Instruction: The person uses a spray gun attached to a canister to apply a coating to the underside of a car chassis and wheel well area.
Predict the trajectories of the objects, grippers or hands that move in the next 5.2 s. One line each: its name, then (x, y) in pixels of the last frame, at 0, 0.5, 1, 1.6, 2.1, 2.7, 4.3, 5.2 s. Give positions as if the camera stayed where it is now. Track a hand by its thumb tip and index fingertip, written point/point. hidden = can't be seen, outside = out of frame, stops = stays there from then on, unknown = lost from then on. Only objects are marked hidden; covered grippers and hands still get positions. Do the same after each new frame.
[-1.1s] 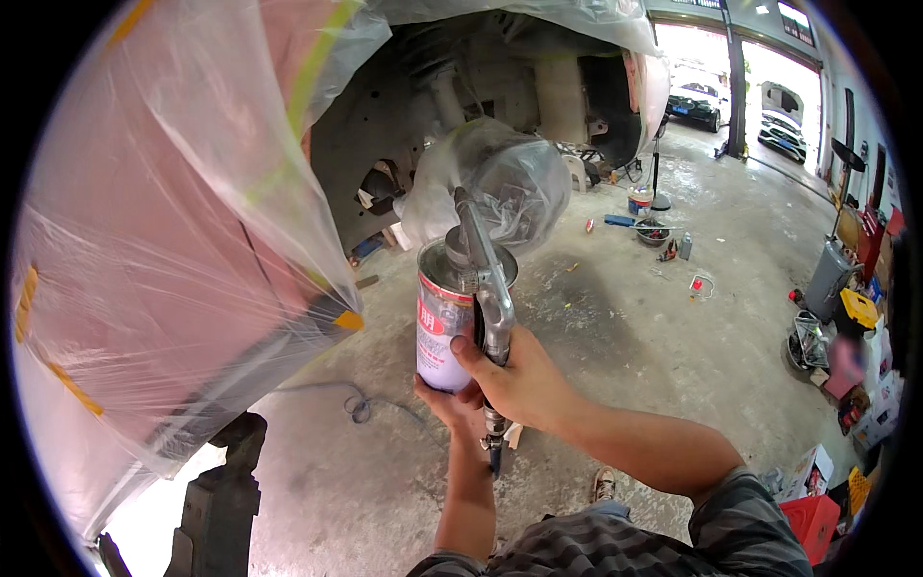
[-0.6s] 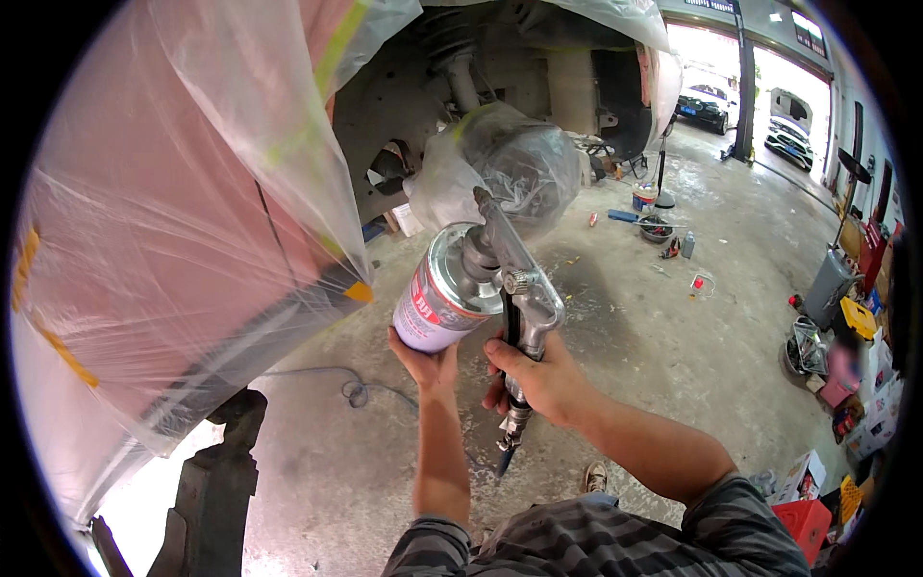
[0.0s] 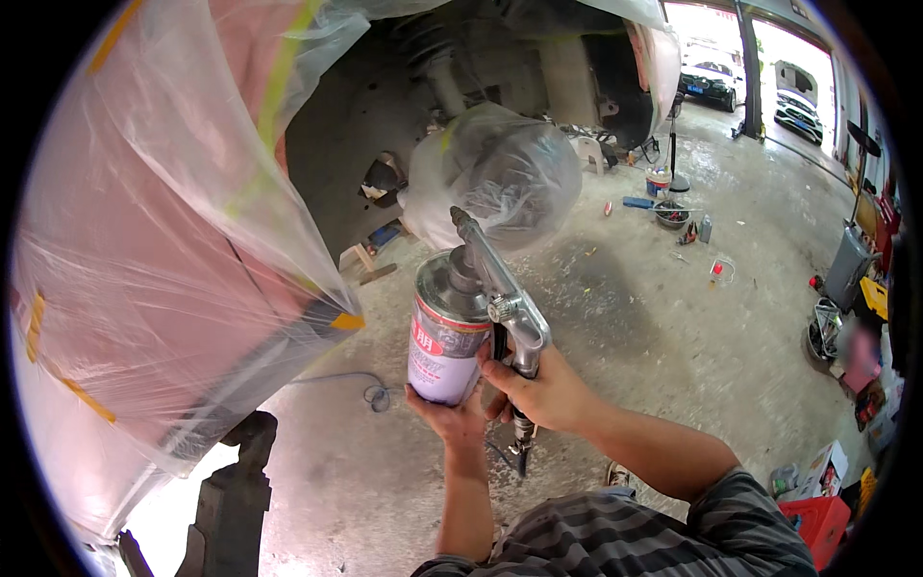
spray gun with lavender coating canister: (467, 314) (469, 332) (390, 333) (470, 308) (477, 266) (487, 223) (605, 236) (589, 180)
left hand: (405, 383)/(430, 351) (421, 379)/(429, 359) (398, 415)/(414, 398) (408, 385)/(432, 358) (381, 380)/(362, 343) (384, 331)/(363, 304) (539, 304)/(552, 285) (515, 254)/(496, 240)
right hand: (482, 366)/(487, 380) (490, 397)/(486, 390) (505, 412)/(489, 382) (574, 321)/(570, 338) (586, 291)/(584, 302) (589, 247)/(588, 261) (663, 235)/(651, 246) (649, 184)/(642, 196)

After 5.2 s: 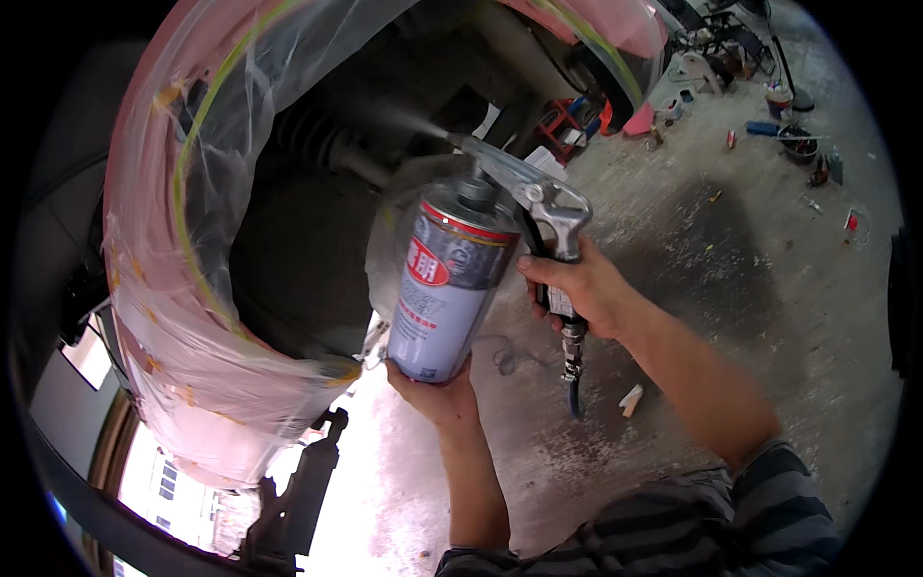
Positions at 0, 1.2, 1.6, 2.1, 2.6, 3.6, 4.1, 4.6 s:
spray gun with lavender coating canister: (473, 257) (352, 250) (412, 344) (446, 395) (422, 392) (398, 348) (408, 357) (408, 364)
left hand: (390, 359)/(408, 328) (310, 345)/(324, 324) (365, 422)/(380, 398) (402, 460)/(416, 433) (406, 447)/(427, 422) (371, 413)/(381, 386) (386, 412)/(395, 387) (391, 422)/(398, 397)
right hand: (520, 263)/(532, 271) (417, 227)/(424, 244) (456, 353)/(455, 349) (471, 418)/(479, 413) (418, 425)/(432, 423) (414, 395)/(424, 390) (419, 394)/(430, 389) (417, 406)/(423, 401)

